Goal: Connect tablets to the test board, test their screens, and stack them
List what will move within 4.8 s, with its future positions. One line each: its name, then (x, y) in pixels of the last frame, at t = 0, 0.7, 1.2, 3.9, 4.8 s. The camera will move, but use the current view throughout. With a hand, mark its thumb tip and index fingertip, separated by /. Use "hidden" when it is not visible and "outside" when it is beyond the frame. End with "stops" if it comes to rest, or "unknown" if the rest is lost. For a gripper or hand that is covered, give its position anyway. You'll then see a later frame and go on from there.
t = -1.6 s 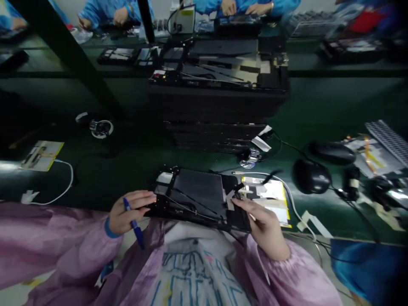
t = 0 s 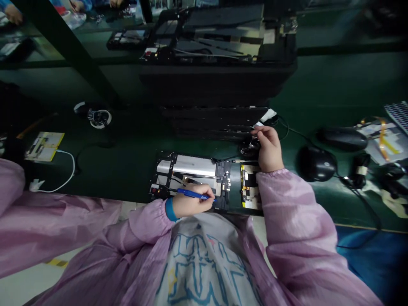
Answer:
black tablet: (220, 37) (220, 37) (220, 37) (198, 41) (196, 200)
blue pen: (193, 195) (194, 193) (181, 196) (114, 109) (139, 210)
left hand: (213, 202)/(213, 202) (215, 200)/(213, 202) (207, 200)/(207, 199) (127, 70)/(124, 83) (157, 194)/(149, 194)
right hand: (259, 132)/(257, 130) (231, 189)/(229, 190) (230, 187)/(229, 181) unknown

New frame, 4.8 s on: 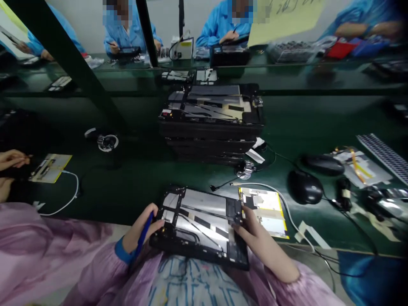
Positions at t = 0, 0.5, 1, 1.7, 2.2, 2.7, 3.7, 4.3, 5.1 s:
black tablet: (200, 224) (198, 210) (197, 211) (195, 204) (219, 238) hidden hidden (213, 207) (213, 207)
blue pen: (144, 234) (157, 223) (157, 218) (145, 215) (136, 284) hidden hidden (249, 209) (242, 216)
left hand: (162, 217)/(154, 217) (163, 210)/(155, 210) (162, 205)/(155, 206) (161, 189)/(152, 195) (159, 273)/(181, 248) unknown
right hand: (233, 220)/(235, 203) (205, 210)/(214, 187) (217, 209)/(213, 208) (236, 224)/(223, 226) (266, 190)/(239, 196) unknown

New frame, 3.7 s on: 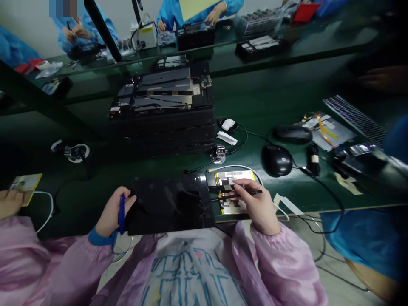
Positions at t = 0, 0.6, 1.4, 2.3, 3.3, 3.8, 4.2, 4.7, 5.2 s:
blue pen: hidden (218, 197) (216, 204) (219, 203) (220, 203) (220, 204) (227, 212) (219, 211) (216, 209)
right hand: (235, 185)/(234, 184) (232, 189)/(230, 186) (221, 204)/(224, 194) (223, 203)/(224, 194) (223, 204)/(223, 191) (222, 203)/(218, 190) (247, 196)/(241, 198) (240, 198)/(240, 199) (234, 199)/(230, 196)

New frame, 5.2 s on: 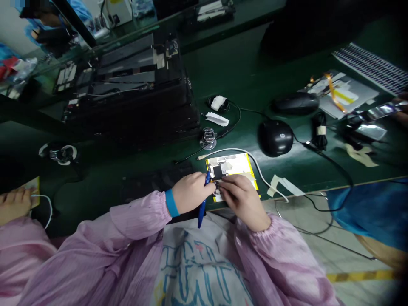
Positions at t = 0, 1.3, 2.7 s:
black tablet: (163, 192) (163, 192) (141, 208)
blue pen: (204, 200) (192, 205) (112, 191)
left hand: (209, 186)/(206, 190) (201, 187)/(197, 186) (120, 177)/(117, 183)
right hand: (222, 188)/(218, 185) (219, 196)/(214, 183) (214, 185)/(215, 167)

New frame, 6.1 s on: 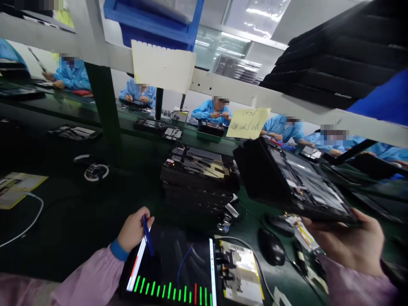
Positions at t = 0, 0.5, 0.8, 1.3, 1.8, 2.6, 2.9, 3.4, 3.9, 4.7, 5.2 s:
black tablet: (173, 268) (174, 273) (174, 273) (178, 269) (180, 272) (175, 274) (180, 266) (182, 267) (184, 266) (183, 264) (180, 262)
bundle of black tablets: (293, 180) (216, 163) (208, 166) stops
clear screen protector film: hidden hidden hidden hidden (180, 272) (174, 274) (177, 287) (194, 298) outside (197, 267) (239, 254)
right hand: (347, 211)/(343, 207) (253, 162)/(243, 156) (256, 169)/(245, 168) (181, 299)/(176, 267) outside/(159, 294) (157, 235)/(155, 238) outside unknown

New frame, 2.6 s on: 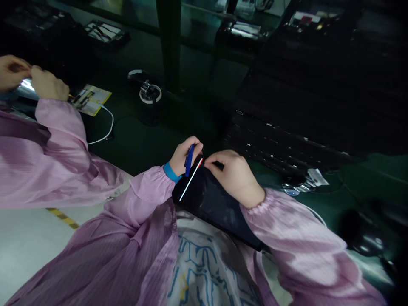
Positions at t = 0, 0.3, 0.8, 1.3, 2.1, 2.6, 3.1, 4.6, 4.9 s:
black tablet: (223, 202) (229, 198) (230, 199) (231, 198) (230, 196) (226, 194) (227, 192) (231, 199) (232, 197)
clear screen protector film: (223, 202) (233, 217) (248, 231) (263, 245) (264, 212) (317, 215) (317, 219) (237, 215) (239, 198)
right hand: (208, 165)/(205, 167) (209, 233)/(206, 236) unknown

